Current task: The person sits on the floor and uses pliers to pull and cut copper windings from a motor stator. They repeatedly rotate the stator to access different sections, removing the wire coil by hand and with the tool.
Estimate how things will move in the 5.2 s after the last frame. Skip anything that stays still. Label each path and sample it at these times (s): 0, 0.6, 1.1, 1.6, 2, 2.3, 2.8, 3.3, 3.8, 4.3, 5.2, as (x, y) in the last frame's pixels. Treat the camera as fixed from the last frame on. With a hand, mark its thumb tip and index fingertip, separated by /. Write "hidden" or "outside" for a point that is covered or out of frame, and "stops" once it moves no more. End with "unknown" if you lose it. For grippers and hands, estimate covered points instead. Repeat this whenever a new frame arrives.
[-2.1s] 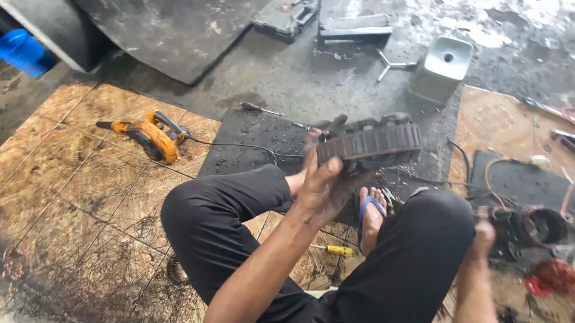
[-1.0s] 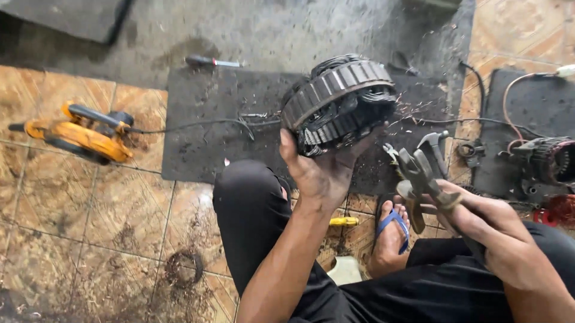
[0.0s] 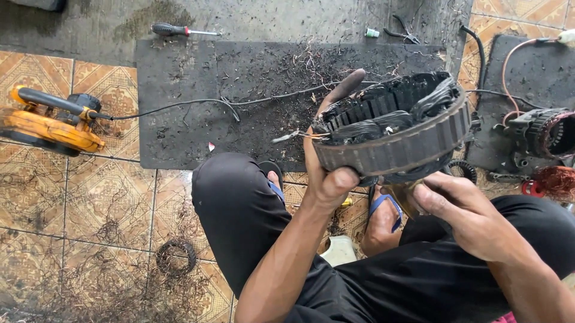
ring-shaped motor stator with dark windings: (393, 130) (413, 134) (373, 101) (395, 117) (408, 119) (390, 104) (383, 97) (373, 92) (391, 105) (377, 87) (390, 115)
large pliers with yellow and black handles: (411, 196) (406, 192) (396, 169) (395, 178) (408, 172) (399, 168) (404, 173) (396, 175) (390, 172) (385, 170) (416, 173)
left hand: (348, 181)/(357, 74) (402, 167)/(380, 83) (337, 127)/(345, 93) (357, 149)/(367, 78) (379, 145)/(376, 79) (350, 127)/(367, 94) (326, 116)/(352, 95) (308, 132)/(341, 94) (343, 152)/(357, 75) (318, 120)/(345, 78) (354, 164)/(347, 77)
right hand: (417, 190)/(412, 203) (402, 180)/(396, 194) (383, 186)/(400, 186) (399, 176)/(388, 180) (396, 180)/(406, 190) (388, 185)/(410, 179) (410, 178)/(418, 204) (410, 182)/(400, 199) (381, 186)/(385, 185) (398, 166)/(405, 200) (396, 184)/(420, 180)

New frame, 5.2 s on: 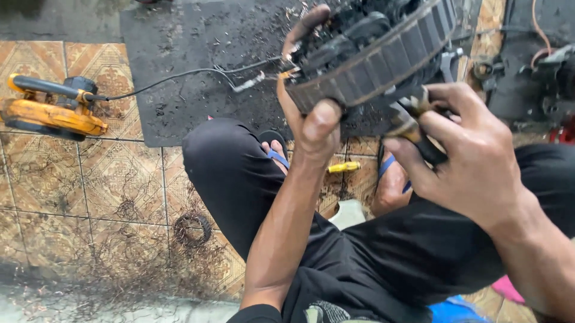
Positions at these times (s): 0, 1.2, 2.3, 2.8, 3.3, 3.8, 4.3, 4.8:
ring-shaped motor stator with dark windings: (371, 54) (378, 59) (345, 18) (325, 14) (312, 31) (360, 62) (375, 66) (386, 50)
large pliers with yellow and black handles: (413, 124) (400, 126) (365, 95) (395, 97) (385, 123) (395, 130) (405, 130) (406, 115)
left hand: (328, 115)/(320, 14) (337, 113)/(321, 22) (345, 86)/(285, 28) (296, 87)/outside (245, 110)/(282, 31) (282, 136)/(298, 43) (299, 131)/(323, 47) (325, 102)/(335, 28)
right hand: (391, 139)/(418, 132) (397, 140)/(395, 148) (359, 116)/(360, 126) (395, 94)/(396, 149) (400, 118)/(411, 161) (394, 140)/(403, 161) (427, 120)/(425, 160) (391, 134)/(402, 139)

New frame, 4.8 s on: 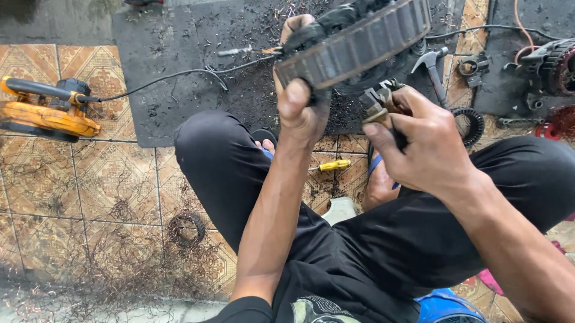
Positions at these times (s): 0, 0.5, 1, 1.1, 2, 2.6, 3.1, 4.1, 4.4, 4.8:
ring-shaped motor stator with dark windings: (354, 45) (324, 34) (361, 56) (361, 56) (346, 65) (355, 65) (351, 63) (343, 70) (329, 54) (339, 51)
large pliers with yellow and black handles: (381, 108) (372, 113) (387, 115) (385, 113) (374, 128) (367, 113) (377, 118) (372, 113) (356, 94) (383, 93)
left hand: (298, 94)/(308, 26) (259, 79)/(288, 31) (307, 100)/(316, 38) (305, 99)/(315, 37) (270, 101)/(303, 43) (291, 102)/(304, 38) (292, 102)/(304, 36) (284, 86)/(285, 26) (285, 84)/(329, 53) (284, 64)/(320, 34)
right hand: (367, 126)/(379, 131) (383, 112)/(386, 148) (368, 132)/(391, 131) (376, 125)/(392, 142) (398, 96)/(355, 118) (348, 112)/(357, 111) (384, 97)/(401, 136) (354, 109)/(371, 134) (346, 102)/(360, 118) (408, 64)/(395, 110)

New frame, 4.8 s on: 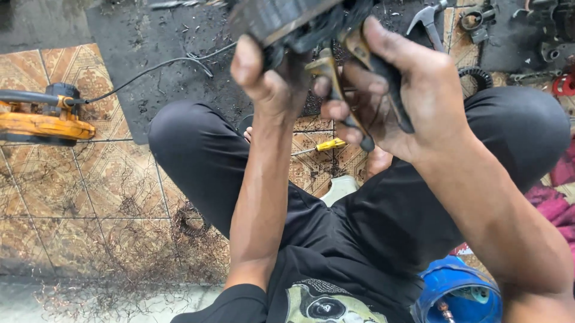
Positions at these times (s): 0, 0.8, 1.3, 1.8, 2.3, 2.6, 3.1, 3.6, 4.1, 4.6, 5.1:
ring-shaped motor stator with dark windings: (301, 20) (320, 19) (281, 25) outside outside outside outside (289, 12) outside (377, 34) (368, 49)
large pliers with yellow and black handles: (349, 65) (362, 67) (351, 70) (336, 76) (356, 72) (354, 75) (337, 74) (342, 80) (385, 66) outside (387, 18)
left hand: (241, 43)/(278, 2) (279, 64)/outside (227, 48)/outside (216, 43)/outside (250, 45)/outside (262, 44)/outside (199, 37)/outside (221, 78)/outside (261, 89)/outside (380, 119)/(276, 30) (313, 29)/(364, 30)
right hand: (371, 25)/(365, 82) (341, 87)/(379, 87) (356, 69)/(365, 111) (349, 57)/(367, 102) (350, 95)/(365, 121) (339, 101)/(358, 110) (351, 64)/(367, 110) (330, 109)/(352, 109) (401, 56)/(412, 97) (424, 37)/(465, 40) (406, 71)/(412, 38)

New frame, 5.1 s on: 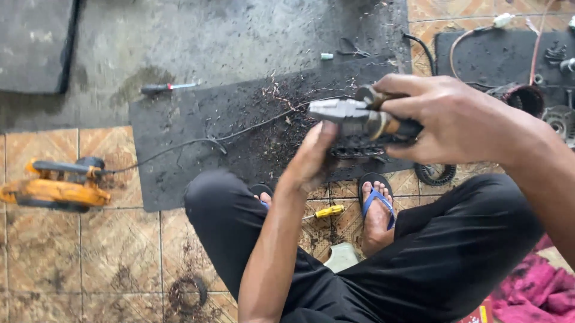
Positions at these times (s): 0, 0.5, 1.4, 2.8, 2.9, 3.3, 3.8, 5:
ring-shaped motor stator with dark windings: (359, 135) (328, 105) (322, 97) (322, 103) (305, 100) (304, 95) (293, 99) (328, 105)
large pliers with yellow and black handles: (370, 118) (405, 146) (355, 150) (348, 153) (351, 157) (347, 152) (348, 153) (358, 157)
left hand: (325, 123)/(355, 123) (293, 113)/(318, 102) (286, 116)/(278, 122) (281, 106)/(302, 101) (257, 97)/(297, 95) (255, 102)/(286, 87) (243, 128)/(277, 95) (278, 127)/(305, 111)
right hand: (386, 147)/(387, 129) (419, 180)/(425, 182) (350, 165)/(350, 158) (351, 160)/(355, 176) (359, 156)/(361, 184) (361, 146)/(371, 181) (362, 157)/(371, 182) (352, 174)/(366, 175)

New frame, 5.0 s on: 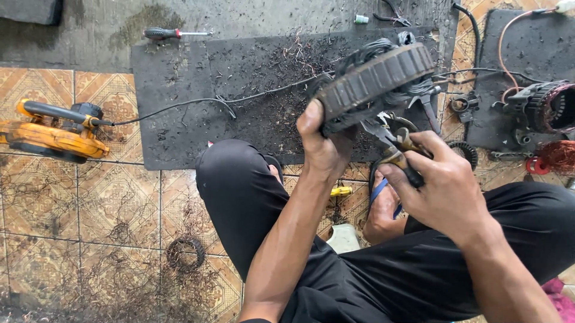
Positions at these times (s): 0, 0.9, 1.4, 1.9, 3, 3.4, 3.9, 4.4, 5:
ring-shaped motor stator with dark windings: (376, 84) (370, 81) (371, 76) (365, 74) (366, 85) (354, 77) (380, 95) (382, 91) (385, 92)
large pliers with yellow and black handles: (395, 149) (397, 134) (383, 144) (379, 146) (383, 140) (383, 143) (381, 139) (393, 137) (394, 139)
left hand: (311, 104)/(345, 88) (301, 104)/(348, 77) (314, 107)/(346, 85) (317, 105)/(344, 82) (299, 104)/(333, 84) (292, 105)/(334, 71) (320, 104)/(354, 94) (314, 92)/(357, 86) (320, 102)/(366, 95)
right hand: (385, 168)/(400, 170) (403, 140)/(404, 170) (377, 161)/(380, 165) (376, 159)/(386, 170) (396, 140)/(404, 157) (384, 156)/(391, 179) (384, 135)/(386, 167) (402, 112)/(405, 153) (402, 133)/(401, 166)

